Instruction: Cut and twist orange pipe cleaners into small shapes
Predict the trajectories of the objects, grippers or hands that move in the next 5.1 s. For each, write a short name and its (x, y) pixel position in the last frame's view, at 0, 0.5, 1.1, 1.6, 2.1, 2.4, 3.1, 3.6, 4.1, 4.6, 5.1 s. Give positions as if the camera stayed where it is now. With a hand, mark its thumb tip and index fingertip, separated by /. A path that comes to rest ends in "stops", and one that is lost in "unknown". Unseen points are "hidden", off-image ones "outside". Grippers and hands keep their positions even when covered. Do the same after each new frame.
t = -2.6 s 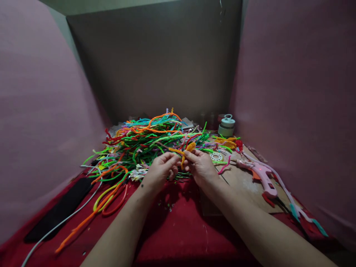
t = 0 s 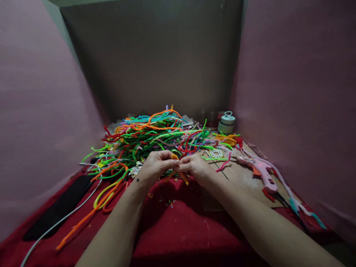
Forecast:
small folded orange pipe cleaner: (177, 163) (182, 170) (178, 163) (179, 160) (177, 164) (176, 168) (177, 167) (183, 156) (189, 149) (189, 151) (185, 152)
left hand: (179, 162)/(178, 163) (180, 157)/(180, 161) (172, 148)/(173, 158) (180, 161)/(175, 165) (179, 158)/(179, 156) (177, 159)/(176, 163) (178, 160)/(174, 165) (181, 162)/(177, 165) (168, 151)/(166, 156) (184, 163)/(184, 166) (183, 161)/(181, 164)
right hand: (175, 169)/(181, 173) (177, 169)/(184, 170) (176, 169)/(182, 170) (177, 168)/(181, 168) (177, 170)/(181, 172) (174, 173)/(180, 176) (174, 171)/(182, 175) (179, 159)/(183, 162) (186, 149)/(189, 152) (185, 152)/(188, 155) (185, 154)/(186, 155)

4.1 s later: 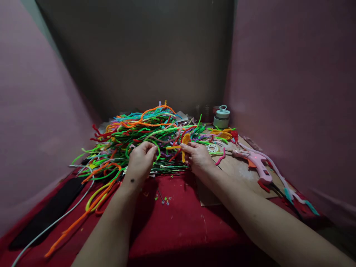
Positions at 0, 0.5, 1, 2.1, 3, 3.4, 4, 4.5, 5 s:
small folded orange pipe cleaner: (184, 145) (183, 147) (179, 148) (177, 157) (177, 153) (176, 152) (181, 151) (181, 143) (182, 144)
left hand: (161, 148)/(159, 153) (179, 160)/(179, 162) (177, 157)/(175, 161) (175, 156)/(179, 157) (177, 161)/(177, 163) (164, 151)/(168, 150) (172, 160)/(173, 163) (176, 151)/(178, 161) (178, 159)/(177, 164)
right hand: (180, 145)/(183, 148) (179, 148)/(183, 151) (179, 150)/(180, 151) (179, 154)/(181, 155) (178, 156)/(181, 158) (178, 154)/(183, 158) (179, 154)/(184, 156) (176, 147)/(178, 151) (178, 144)/(179, 148)

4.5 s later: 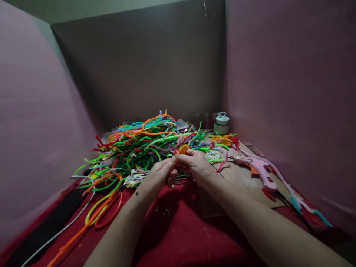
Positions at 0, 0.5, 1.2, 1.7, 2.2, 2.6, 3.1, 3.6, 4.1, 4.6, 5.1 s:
small folded orange pipe cleaner: (181, 151) (181, 153) (165, 161) (162, 160) (165, 149) (221, 128) (230, 136) stops
left hand: (176, 159)/(179, 170) (178, 168)/(178, 173) (171, 160)/(169, 164) (165, 156)/(163, 164) (161, 153)/(160, 147) (177, 162)/(177, 162) (174, 161)/(175, 165) (172, 170)/(178, 172) (160, 157)/(161, 157) (156, 140)/(156, 132) (151, 135)/(150, 131)
right hand: (176, 156)/(178, 160) (178, 153)/(180, 156) (167, 177)/(170, 183) (165, 175)/(170, 180) (169, 163)/(169, 166) (211, 133)/(214, 130) (204, 132)/(205, 130) (171, 162)/(170, 166) (167, 174)/(167, 178) (166, 182)/(165, 184) (166, 183)/(165, 186)

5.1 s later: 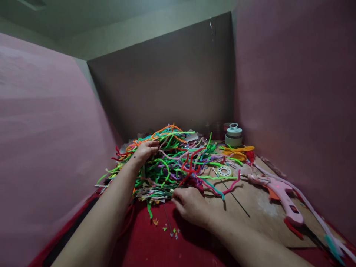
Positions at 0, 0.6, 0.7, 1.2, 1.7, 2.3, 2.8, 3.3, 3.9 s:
long orange pipe cleaner: hidden hidden hidden (167, 150) (178, 143) (187, 106) (177, 160) (174, 171) (179, 169)
left hand: (161, 149)/(161, 144) (165, 149)/(164, 144) (163, 149)/(163, 146) (162, 150)/(162, 148) (164, 151)/(166, 151) (162, 158)/(165, 148) (164, 162)/(167, 160) (164, 168)/(167, 166) (153, 165)/(157, 162)
right hand: (174, 200)/(174, 203) (176, 182)/(173, 187) (177, 165)/(173, 168) (172, 150)/(173, 151) (200, 139)/(199, 142) (228, 127)/(229, 132) (196, 169)/(198, 164) (183, 166)/(184, 170) (198, 162)/(197, 168)

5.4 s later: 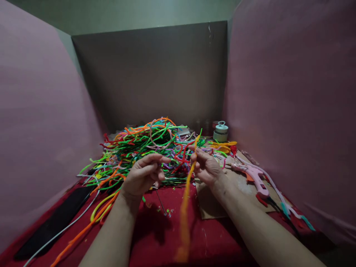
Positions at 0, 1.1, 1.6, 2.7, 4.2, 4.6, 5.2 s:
long orange pipe cleaner: (186, 194) (191, 206) (188, 211) (187, 213) (177, 217) (171, 218) (170, 215)
scissors with yellow and red handles: (106, 208) (106, 208) (106, 208) (117, 215) (163, 218) (165, 217) (164, 214)
left hand: (159, 168)/(162, 158) (178, 172)/(181, 175) (150, 178)/(151, 182) (112, 218)/(114, 218) (158, 224)/(165, 203) (163, 223)/(169, 204) (164, 222)/(163, 205)
right hand: (195, 150)/(191, 148) (178, 166)/(181, 168) (180, 164)/(181, 169) (178, 170)/(179, 171) (179, 181)/(176, 174) (179, 183)/(175, 176) (177, 185)/(175, 177)

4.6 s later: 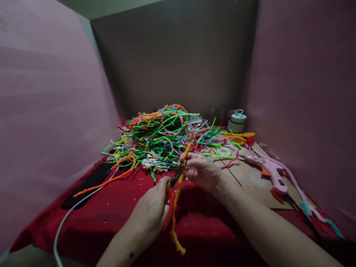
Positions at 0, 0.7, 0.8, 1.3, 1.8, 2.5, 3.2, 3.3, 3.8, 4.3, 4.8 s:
long orange pipe cleaner: (177, 197) (176, 193) (175, 194) (171, 193) (177, 184) (193, 150) (199, 154) (198, 152) (194, 146) stops
scissors with yellow and red handles: (171, 194) (171, 193) (168, 191) (129, 191) (126, 186) stops
left hand: (169, 200)/(176, 185) (170, 200)/(171, 185) (166, 197)/(166, 182) (130, 190)/(125, 195) (178, 187)/(181, 188) (178, 167)/(180, 172) (174, 167)/(177, 166) (174, 169)/(178, 166) (175, 168)/(177, 169) stops
right hand: (187, 166)/(183, 159) (184, 168)/(182, 161) (184, 168)/(182, 161) (184, 162)/(180, 161) (190, 152)/(187, 151) (192, 145)/(189, 147) (181, 161)/(180, 161) (180, 162)/(179, 164) (179, 163)/(179, 164) stops

